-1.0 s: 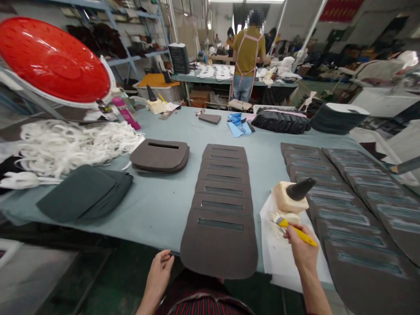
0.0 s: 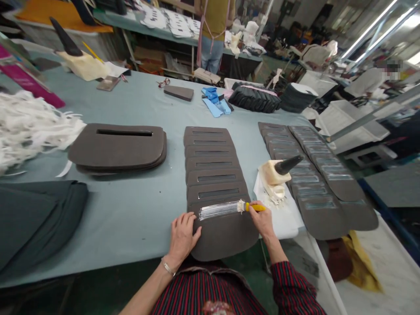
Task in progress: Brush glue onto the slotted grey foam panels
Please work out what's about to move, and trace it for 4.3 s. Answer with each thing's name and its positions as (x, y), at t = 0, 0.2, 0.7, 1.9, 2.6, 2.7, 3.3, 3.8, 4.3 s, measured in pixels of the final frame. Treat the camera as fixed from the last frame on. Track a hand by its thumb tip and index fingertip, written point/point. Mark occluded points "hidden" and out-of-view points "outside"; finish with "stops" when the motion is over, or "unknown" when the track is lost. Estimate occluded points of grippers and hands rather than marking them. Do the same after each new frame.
yellow-handled glue brush: (251, 207) (244, 206) (206, 217) (210, 194) (209, 193) (230, 191) (252, 191) (227, 193) (244, 194)
left hand: (198, 227)/(198, 219) (198, 227)/(197, 218) (199, 228)/(197, 220) (198, 210)/(198, 202) stops
right hand: (250, 206)/(250, 206) (242, 205)/(240, 206) (210, 217)/(207, 216) (210, 193)/(209, 193) (212, 193)/(209, 194) (229, 191)/(228, 191) (251, 189)/(250, 190) (227, 192)/(226, 192) (243, 193)/(242, 194)

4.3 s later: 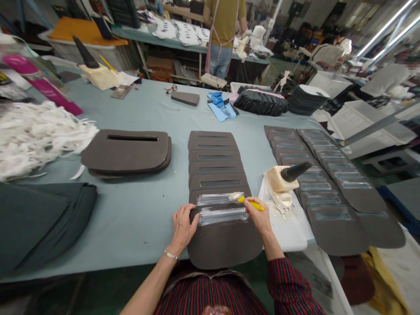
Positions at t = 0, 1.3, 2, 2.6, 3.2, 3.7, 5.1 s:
yellow-handled glue brush: (247, 201) (256, 206) (239, 206) (251, 201) (256, 198) (241, 197) (224, 222)
left hand: (197, 215)/(197, 208) (204, 228)/(203, 217) (201, 227)/(201, 217) (201, 225)/(201, 217) (203, 217)/(201, 209) (202, 218)/(201, 209) (203, 231)/(201, 220)
right hand: (245, 200)/(245, 202) (254, 206)/(250, 206) (239, 205)/(236, 206) (251, 200)/(248, 201) (257, 198)/(254, 199) (240, 197)/(238, 197) (225, 224)/(222, 224)

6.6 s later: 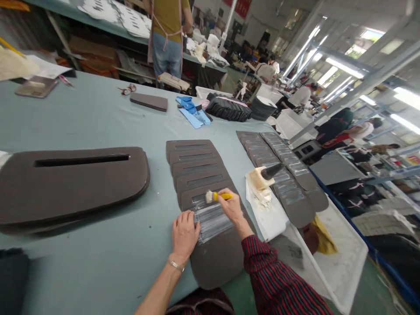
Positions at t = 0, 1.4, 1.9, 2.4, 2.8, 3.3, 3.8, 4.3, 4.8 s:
yellow-handled glue brush: (219, 196) (287, 201) (282, 201) (241, 190) (202, 176) (223, 171) (198, 177) (231, 171) (195, 178)
right hand: (220, 197)/(218, 197) (286, 199)/(285, 199) (282, 201)/(279, 200) (242, 189)/(241, 190) (202, 175)/(200, 176) (223, 170)/(222, 171) (202, 176)/(200, 177) (231, 171)/(229, 171) (200, 176)/(197, 177)

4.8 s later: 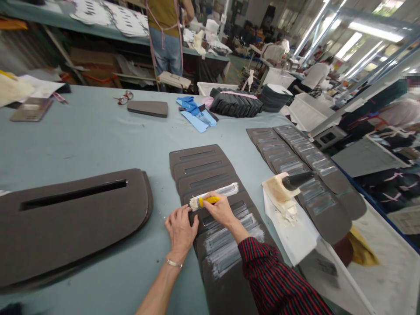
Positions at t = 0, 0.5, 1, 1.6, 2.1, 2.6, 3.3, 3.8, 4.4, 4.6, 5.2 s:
yellow-handled glue brush: (204, 201) (208, 211) (249, 191) (244, 196) (226, 217) (256, 202) (242, 213) (249, 207) (259, 204) (257, 205) (219, 237)
left hand: (195, 216)/(193, 210) (197, 228)/(197, 220) (198, 227)/(197, 220) (196, 228)/(196, 220) (199, 239)/(199, 230) (200, 239)/(199, 229) (201, 239)/(199, 229) (201, 239)/(198, 231) stops
right hand: (210, 200)/(207, 200) (210, 210)/(208, 210) (253, 191)/(251, 191) (245, 197)/(244, 197) (223, 218)/(221, 220) (257, 202)/(256, 203) (242, 217)/(240, 216) (251, 209)/(248, 208) (259, 205)/(256, 205) (258, 206)/(255, 206) (222, 235)/(219, 236)

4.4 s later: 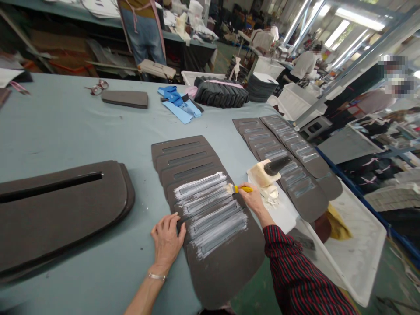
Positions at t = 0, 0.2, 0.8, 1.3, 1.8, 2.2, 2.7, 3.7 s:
yellow-handled glue brush: (239, 189) (237, 189) (197, 220) (243, 192) (229, 195) (196, 193) (230, 173) (203, 168)
left hand: (182, 225)/(181, 218) (182, 225)/(181, 218) (183, 226)/(180, 220) (184, 225)/(181, 220) (181, 225)/(180, 220) (181, 208)/(178, 202) (178, 204)/(175, 198) (173, 191)/(173, 189)
right hand: (239, 190)/(237, 190) (238, 191)/(236, 191) (201, 218)/(198, 219) (244, 193)/(240, 193) (232, 195)/(229, 195) (196, 195)/(193, 194) (230, 172)/(229, 172) (204, 168)/(203, 167)

